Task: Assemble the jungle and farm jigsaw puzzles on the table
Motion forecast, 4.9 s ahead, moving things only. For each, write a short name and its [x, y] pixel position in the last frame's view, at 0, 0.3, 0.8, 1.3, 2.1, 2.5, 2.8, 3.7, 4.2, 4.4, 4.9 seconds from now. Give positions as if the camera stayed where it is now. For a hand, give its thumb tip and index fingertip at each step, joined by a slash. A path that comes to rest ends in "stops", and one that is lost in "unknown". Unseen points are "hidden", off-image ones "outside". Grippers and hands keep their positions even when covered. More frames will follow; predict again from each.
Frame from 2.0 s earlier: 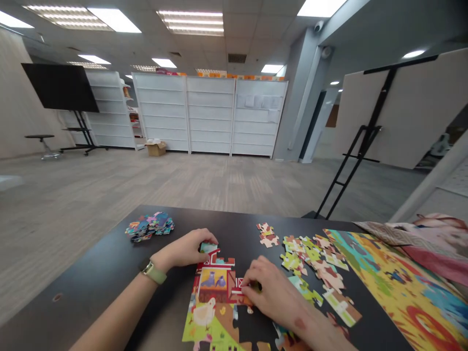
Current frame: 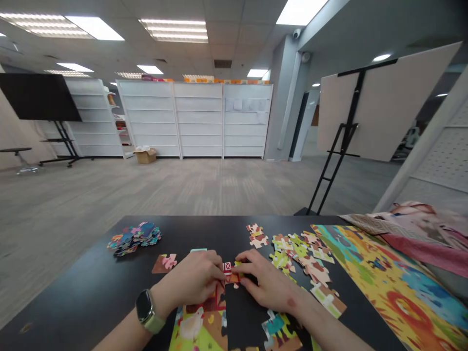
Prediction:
farmer's teal trousers puzzle piece: [280, 331] [280, 331] [273, 327] [238, 322] stops
farmer's face puzzle piece: [325, 341] [325, 341] [325, 341] [325, 341] [325, 341] [325, 341] [325, 341] [258, 303] [231, 287] [234, 290] [233, 292]
left hand: [212, 283]/[225, 289] [214, 279]/[224, 288] [219, 273]/[224, 278] [220, 279]/[225, 279] [223, 321]/[230, 288] [219, 315]/[231, 289] [220, 316]/[231, 289] [223, 324]/[230, 285] [226, 318]/[232, 280] [228, 302]/[231, 282] [229, 299]/[236, 296]
right hand: [243, 277]/[227, 273] [269, 289]/[257, 281] outside/[271, 318] [251, 347]/[239, 320] [312, 235]/[298, 225] [289, 258]/[274, 247] [298, 267]/[291, 261] unknown

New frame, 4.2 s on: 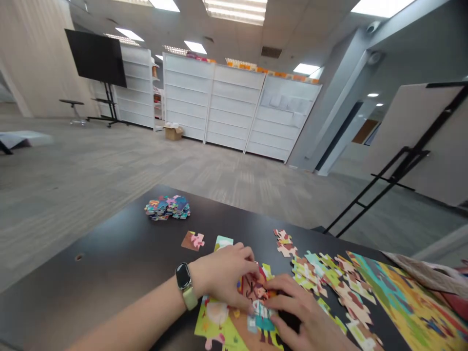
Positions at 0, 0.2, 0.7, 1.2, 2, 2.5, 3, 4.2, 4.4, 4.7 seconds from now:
farmer's face puzzle piece: [257, 290] [261, 293] [262, 295] [263, 299] stops
sky and roof edge puzzle piece: [320, 325] [320, 325] [320, 325] [320, 325] [320, 325] [318, 322] [280, 264] [265, 260] stops
left hand: [253, 321]/[261, 283] [257, 305]/[261, 285] [258, 303]/[267, 304] [257, 296]/[267, 304] [246, 266]/[250, 271] [236, 243]/[242, 240] [247, 294]/[253, 256] [248, 286]/[261, 271] [232, 250]/[247, 239] [194, 220]/[207, 219]
right hand: [274, 312]/[260, 309] [275, 315]/[259, 313] [275, 312]/[269, 316] [302, 270]/[293, 258] [314, 284]/[306, 251] [328, 344]/[313, 308] [283, 264]/[274, 256] [293, 250]/[285, 232] [336, 251]/[333, 233] [334, 262]/[326, 255]

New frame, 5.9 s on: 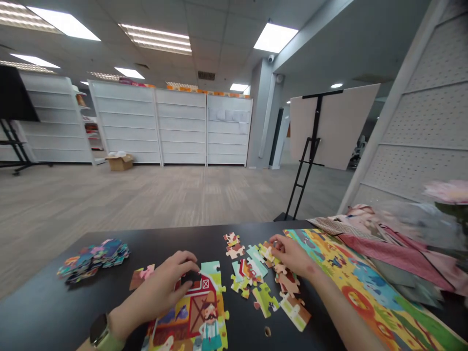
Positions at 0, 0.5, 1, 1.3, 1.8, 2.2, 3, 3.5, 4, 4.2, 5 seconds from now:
barn rooftop puzzle piece: [245, 271] [242, 268] [219, 308] [187, 269] [193, 274] [194, 278] [192, 277] hidden hidden hidden hidden
pale blue puzzle piece with red tab: [257, 258] [257, 258] [257, 258] [257, 258] [257, 258] [257, 258] [256, 258] [232, 281] [224, 278] [221, 278] [219, 276]
left hand: [187, 281]/[200, 276] [185, 270]/[196, 262] [215, 301]/[214, 291] [190, 263]/[193, 260] [194, 268]/[200, 270] [193, 269]/[200, 275] [189, 272]/[197, 272] [202, 315]/[210, 271] [198, 334]/[209, 284] [202, 336]/[216, 285] [199, 332]/[217, 279]
right hand: [273, 250]/[269, 245] [244, 276]/[233, 257] [219, 294]/[225, 288] [231, 271]/[229, 271] [243, 251]/[238, 250] [259, 237]/[253, 237] [258, 267]/[251, 249] [237, 275]/[232, 270] [230, 272]/[224, 271] [226, 288]/[219, 278] [229, 280]/[218, 282]

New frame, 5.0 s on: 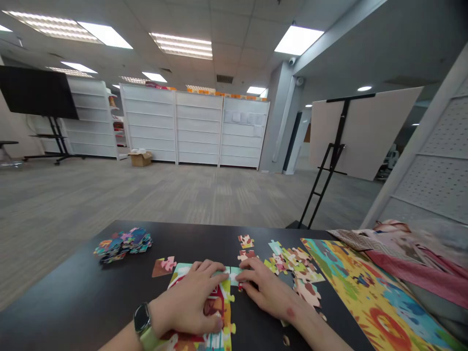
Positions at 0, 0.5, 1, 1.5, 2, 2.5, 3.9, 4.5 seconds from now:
pale blue puzzle piece with red tab: [237, 277] [240, 278] [243, 279] [240, 275] [293, 235] hidden hidden hidden
green puzzle piece with white marks: [256, 285] [256, 285] [256, 285] [256, 285] [256, 285] [270, 270] [237, 288] [236, 288]
green puzzle piece with brown tab: [285, 309] [285, 309] [285, 309] [285, 309] [285, 309] [285, 309] [285, 309] [264, 308]
left hand: [216, 329]/[234, 279] [215, 329]/[229, 268] [210, 326]/[228, 266] [213, 330]/[231, 279] [215, 310]/[224, 268] [214, 310]/[224, 267] [216, 319]/[233, 288] [216, 317]/[235, 286]
right hand: [245, 283]/[234, 283] [245, 284]/[236, 274] [247, 289]/[241, 275] [248, 284]/[244, 281] [296, 239]/[295, 240] [278, 273]/[267, 258] [292, 283]/[283, 275] [267, 311]/[258, 296]

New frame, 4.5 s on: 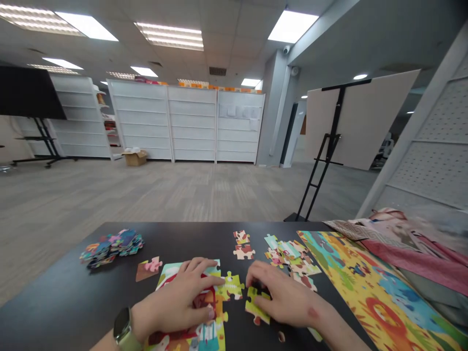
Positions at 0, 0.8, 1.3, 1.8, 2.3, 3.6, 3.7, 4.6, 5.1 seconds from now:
pale blue puzzle piece with red tab: hidden hidden hidden hidden hidden [273, 257] [270, 258] [254, 267] [259, 273]
green puzzle piece with white marks: [230, 286] [225, 288] [225, 301] [223, 303] [221, 298] [219, 291] stops
green puzzle piece with brown tab: [257, 306] [232, 312] [236, 284] [242, 284] [242, 299] [239, 292] stops
left hand: [210, 317]/[228, 284] [210, 321]/[228, 284] [210, 335]/[229, 294] [210, 338]/[228, 297] [206, 329]/[224, 294] [207, 330]/[226, 294] [207, 329]/[225, 293] [198, 313]/[215, 283] [197, 315]/[215, 284]
right hand: [262, 308]/[252, 293] [250, 340]/[242, 300] [254, 293]/[249, 281] [260, 291]/[252, 277] [262, 308]/[253, 295] [284, 263]/[273, 253] [283, 267]/[270, 255] [264, 274]/[256, 271] [272, 278]/[264, 277]

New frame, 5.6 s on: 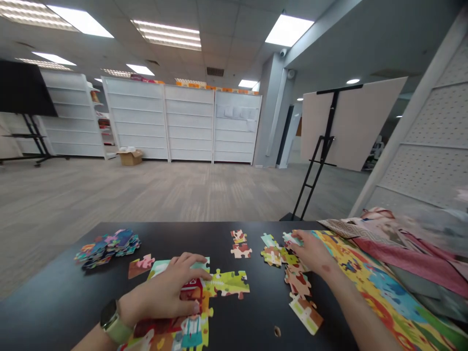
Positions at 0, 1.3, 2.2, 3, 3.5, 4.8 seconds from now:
pale blue puzzle piece with red tab: [291, 239] hidden [292, 247] [292, 247] [292, 247] [254, 260]
green sheep puzzle piece: hidden [271, 256] [270, 261] [261, 271] [248, 280] [253, 284]
right hand: [292, 241]/[291, 238] [277, 261]/[271, 253] [275, 270]/[270, 256] [269, 277]/[260, 272] [262, 279]/[253, 280] [257, 259]/[248, 253]

